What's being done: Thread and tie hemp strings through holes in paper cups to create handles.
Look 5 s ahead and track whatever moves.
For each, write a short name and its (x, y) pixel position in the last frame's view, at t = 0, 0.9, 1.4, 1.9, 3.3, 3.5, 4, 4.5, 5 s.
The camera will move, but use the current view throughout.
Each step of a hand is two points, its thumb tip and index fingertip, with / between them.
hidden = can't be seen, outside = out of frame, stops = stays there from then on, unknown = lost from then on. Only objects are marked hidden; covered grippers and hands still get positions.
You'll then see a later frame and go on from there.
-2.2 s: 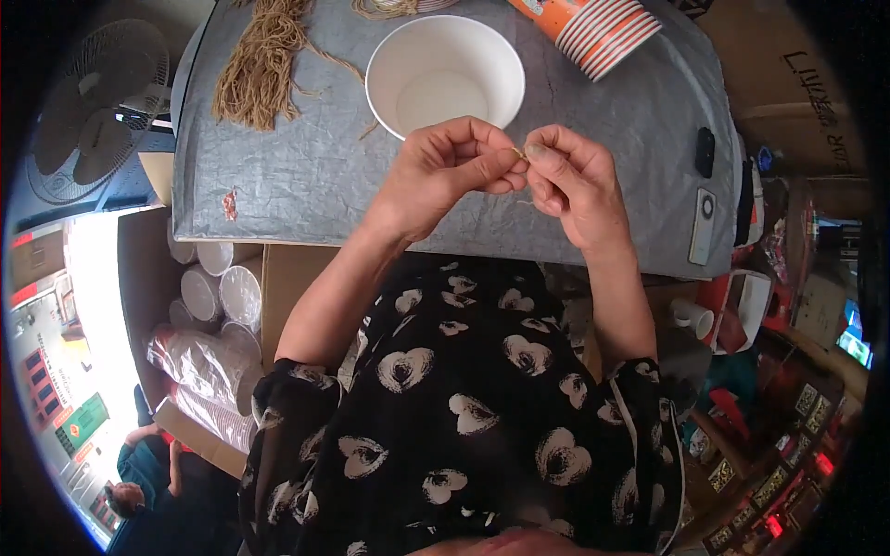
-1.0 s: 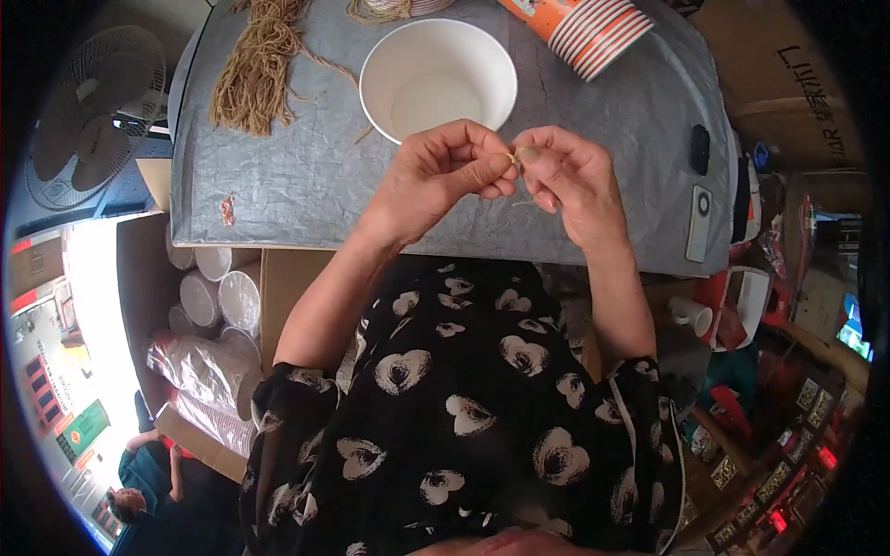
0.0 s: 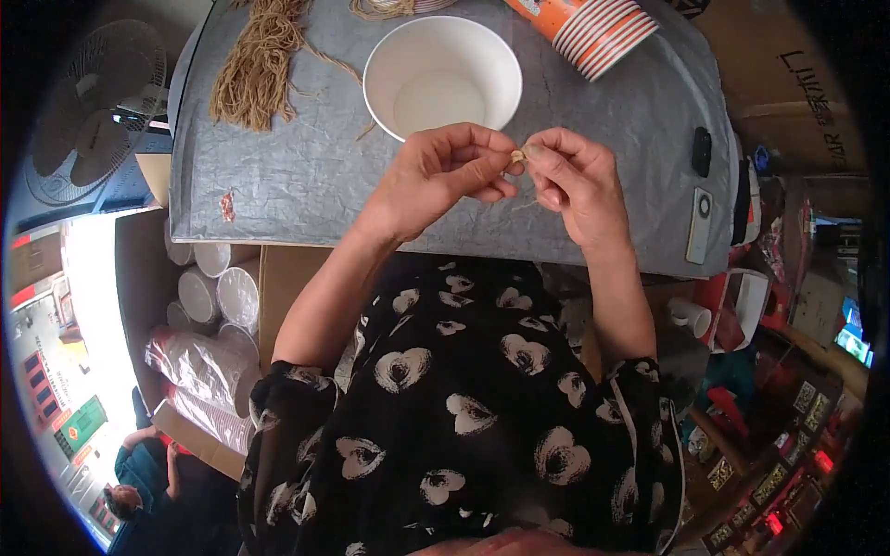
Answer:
single hemp string: (519, 157) (530, 156) (571, 115) (611, 136) (607, 138) (597, 138) (510, 170) (550, 150) (525, 5)
left hand: (504, 156)/(512, 155) (513, 161)/(535, 161) (549, 106)/(550, 103) (510, 135)/(508, 126) (580, 185)/(575, 172) (523, 179)/(522, 180) (498, 202)/(496, 198) (411, 137)/(419, 89) (453, 162)/(454, 124)
right hand: (534, 148)/(526, 153) (554, 141)/(544, 140) (582, 120)/(576, 119) (682, 154)/(672, 147) (662, 154)/(642, 139) (651, 145)/(636, 139) (524, 187)/(509, 173) (583, 147)/(578, 141) (549, 0)/(536, 1)

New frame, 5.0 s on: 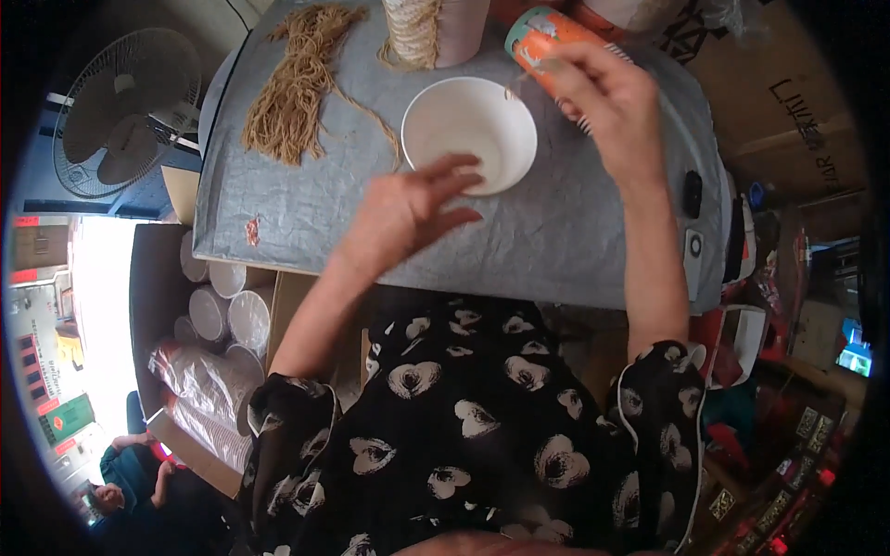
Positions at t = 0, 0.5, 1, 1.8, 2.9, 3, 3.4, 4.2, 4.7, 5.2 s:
orange paper cup with white inside: (469, 135) (456, 173) (447, 167) (447, 165) (458, 144) (456, 142) (448, 138) stops
single hemp string: (530, 75) (488, 160) (463, 164) (455, 163) (471, 160) (470, 159) (466, 156) (481, 177) (480, 174) (474, 162)
left hand: (465, 208)/(468, 176) (402, 241)/(420, 226) (396, 246)/(416, 231) (405, 238)/(413, 229) (456, 208)/(466, 199) (456, 208)/(467, 198) (457, 204)/(464, 194) (470, 190)/(476, 183) stops
right hand: (549, 71)/(539, 70) (472, 199)/(479, 203) (447, 209)/(454, 209) (437, 217)/(446, 215) (479, 225)/(492, 210) (476, 222)/(491, 206) (471, 210)/(486, 199) (520, 208)/(515, 206) (515, 210)/(499, 203) (473, 209)/(467, 206)

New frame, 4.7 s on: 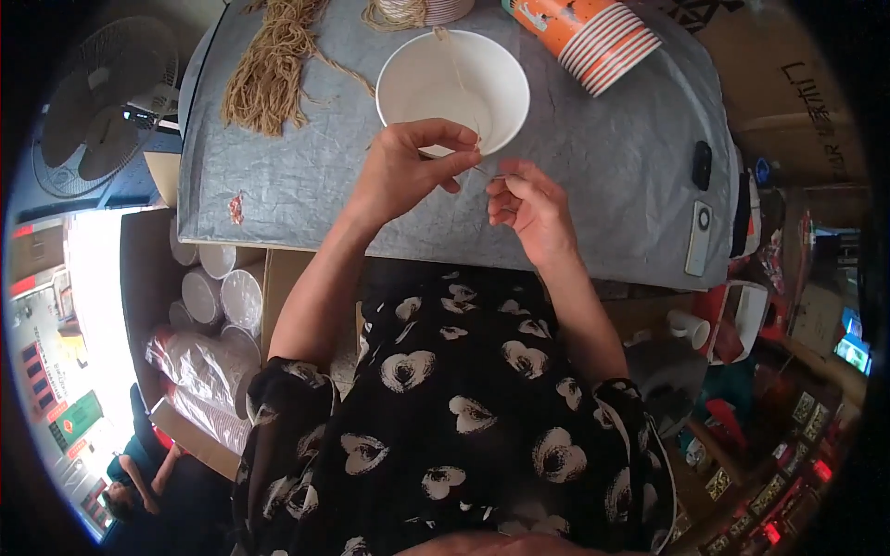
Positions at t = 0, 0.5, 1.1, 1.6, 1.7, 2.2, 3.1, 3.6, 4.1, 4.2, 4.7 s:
orange paper cup with white inside: (452, 95) (452, 94) (459, 93) (459, 90) (460, 89) (452, 86) (456, 85) (486, 98) (469, 94) (464, 94) (445, 104)
single hemp string: (477, 136) (470, 123) (481, 128) (483, 122) (483, 124) (475, 114) (479, 121) (492, 146) (460, 108) (458, 108) (467, 119)
left hand: (474, 157)/(475, 142) (472, 158)/(468, 144) (475, 157)/(475, 153) (476, 151)/(475, 152) (476, 150)/(475, 149) (472, 146)/(472, 145) (474, 145)/(471, 145) (471, 127)/(473, 110) (440, 99)/(449, 59) (440, 98)/(449, 60) (442, 116)/(447, 67)
right hand: (516, 176)/(499, 168) (469, 174)/(462, 171) (516, 203)/(518, 196) (522, 155)/(515, 146) (502, 168)/(495, 155) (462, 165)/(463, 157) (505, 190)/(503, 185) (513, 145)/(519, 140) (500, 159)/(506, 150) (499, 159)/(499, 147) (485, 112)/(493, 114)

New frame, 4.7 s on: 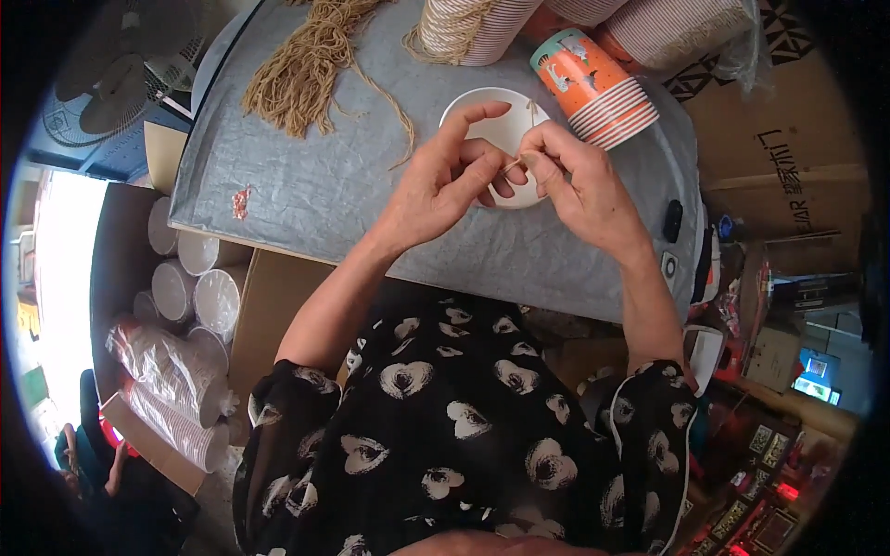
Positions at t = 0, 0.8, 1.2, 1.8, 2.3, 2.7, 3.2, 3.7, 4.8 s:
orange paper cup with white inside: (498, 146) (507, 140) (527, 149) (532, 159) (533, 163) (533, 165) (532, 167) (533, 168) (529, 177)
single hemp string: (515, 163) (528, 160) (531, 155) (525, 160) (521, 154) (525, 164) (524, 171) (525, 173) (519, 186)
left hand: (498, 156)/(503, 114) (507, 163)/(511, 171) (518, 166)/(517, 164) (518, 168)/(515, 157) (503, 159)/(504, 156) (512, 172)/(513, 164) (519, 175)/(517, 170) (519, 179)/(518, 177) (516, 187)/(513, 184)
right hand: (531, 159)/(535, 162) (545, 157)/(548, 156) (544, 140)/(538, 142) (529, 147)/(527, 159) (547, 163)/(543, 152) (528, 182)/(534, 170) (535, 175)/(528, 176) (535, 173)/(528, 178) (528, 188)/(522, 189)

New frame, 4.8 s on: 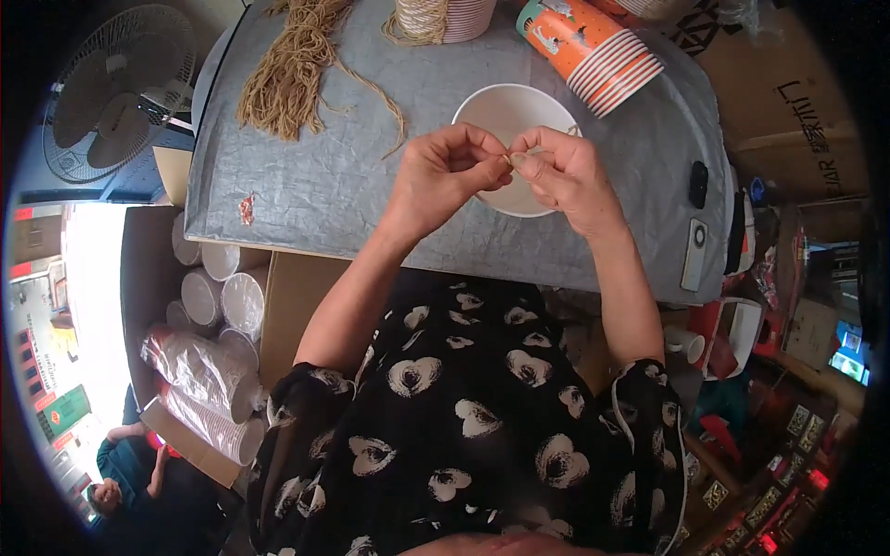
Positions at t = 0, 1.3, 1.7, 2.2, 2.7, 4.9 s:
single hemp string: (508, 158) (517, 153) (528, 144) (529, 167) (586, 132) outside
left hand: (504, 159)/(502, 157) (500, 161)/(502, 137) (509, 161)/(515, 145) (499, 184)/(496, 174) (496, 210)/(503, 197) outside
right hand: (518, 159)/(513, 161) (530, 141)/(525, 149) (535, 139)/(531, 144) (552, 168)/(553, 164) (613, 119)/(611, 116) unknown

